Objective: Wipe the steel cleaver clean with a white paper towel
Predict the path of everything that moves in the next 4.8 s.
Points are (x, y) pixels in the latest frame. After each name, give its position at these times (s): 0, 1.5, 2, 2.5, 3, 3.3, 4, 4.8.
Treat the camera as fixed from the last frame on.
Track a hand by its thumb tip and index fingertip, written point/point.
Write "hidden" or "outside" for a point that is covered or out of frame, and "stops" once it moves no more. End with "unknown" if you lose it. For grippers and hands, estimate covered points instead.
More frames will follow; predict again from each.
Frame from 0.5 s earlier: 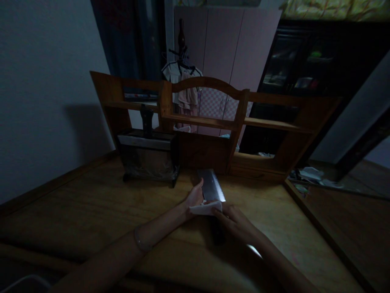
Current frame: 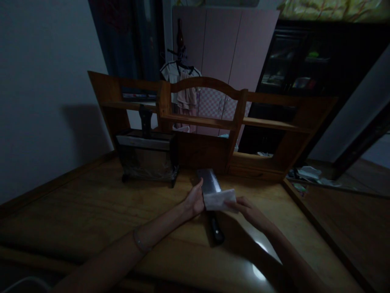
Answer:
white paper towel: (220, 200) (210, 199) (208, 208) (209, 207) (210, 207) (210, 217) (221, 195) (213, 220)
right hand: (228, 201)/(226, 210) (221, 204)/(220, 217) (216, 212)/(214, 222) (218, 210)/(214, 219) (219, 209)/(216, 219) (220, 222)/(215, 232) (229, 198)/(225, 206) (220, 218)/(227, 229)

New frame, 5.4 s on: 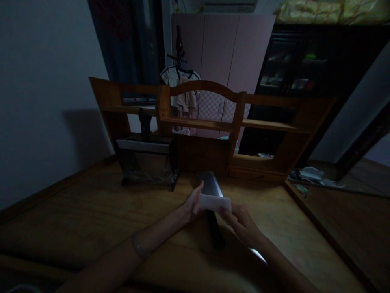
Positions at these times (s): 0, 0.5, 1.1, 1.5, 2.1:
white paper towel: (214, 203) (205, 216) (205, 216) (203, 222) (207, 211)
right hand: (222, 209)/(221, 221) (215, 229)/(204, 230) (215, 228)/(201, 220) (216, 230)/(203, 222) (215, 217)/(204, 209)

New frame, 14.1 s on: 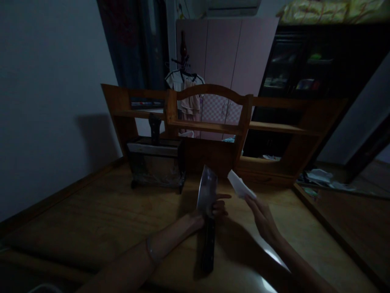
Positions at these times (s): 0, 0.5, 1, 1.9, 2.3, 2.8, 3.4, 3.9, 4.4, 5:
steel cleaver with black handle: hidden hidden hidden (219, 213) (218, 211) (221, 216) (220, 221) stops
white paper towel: (241, 186) (207, 185) (221, 192) (221, 188) (222, 190) (225, 189) (223, 191) (223, 193) (223, 196) (224, 198)
right hand: (245, 198)/(237, 192) (207, 203)/(204, 184) (222, 207)/(218, 188) (228, 205)/(228, 192) (226, 207)/(227, 190) (226, 209)/(225, 191) (224, 217)/(221, 194) (225, 218)/(220, 193) unknown

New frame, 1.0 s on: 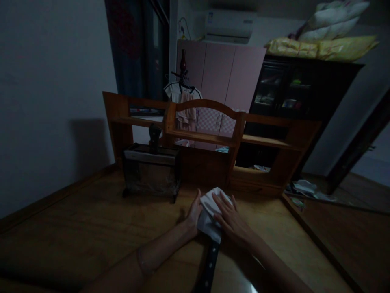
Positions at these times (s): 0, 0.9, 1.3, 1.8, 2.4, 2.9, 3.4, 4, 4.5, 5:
steel cleaver with black handle: hidden (213, 223) (213, 221) (215, 226) (214, 232) stops
right hand: (217, 217)/(213, 198) (222, 215)/(222, 202) (220, 216)/(221, 200) (220, 219)/(219, 201) (219, 227)/(215, 204) (219, 229)/(215, 203) unknown

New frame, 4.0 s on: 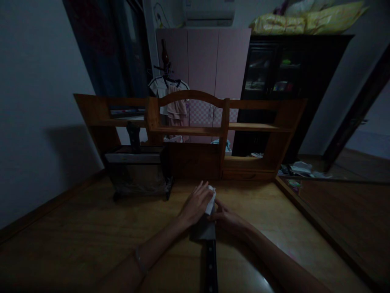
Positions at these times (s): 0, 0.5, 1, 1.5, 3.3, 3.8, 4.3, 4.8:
white paper towel: (209, 199) (208, 198) (207, 197) (200, 195) (209, 197) (201, 187) (199, 190) (194, 185)
left hand: (212, 194)/(216, 189) (211, 197)/(215, 191) (212, 200)/(215, 191) (211, 203)/(212, 189) (213, 206)/(225, 200) (203, 190)/(202, 180) (203, 190)/(202, 184) (190, 180)/(197, 179)
right hand: (210, 220)/(206, 198) (210, 219)/(206, 196) (210, 217)/(206, 196) (210, 217)/(206, 195) (213, 215)/(211, 198) (213, 216)/(210, 191) stops

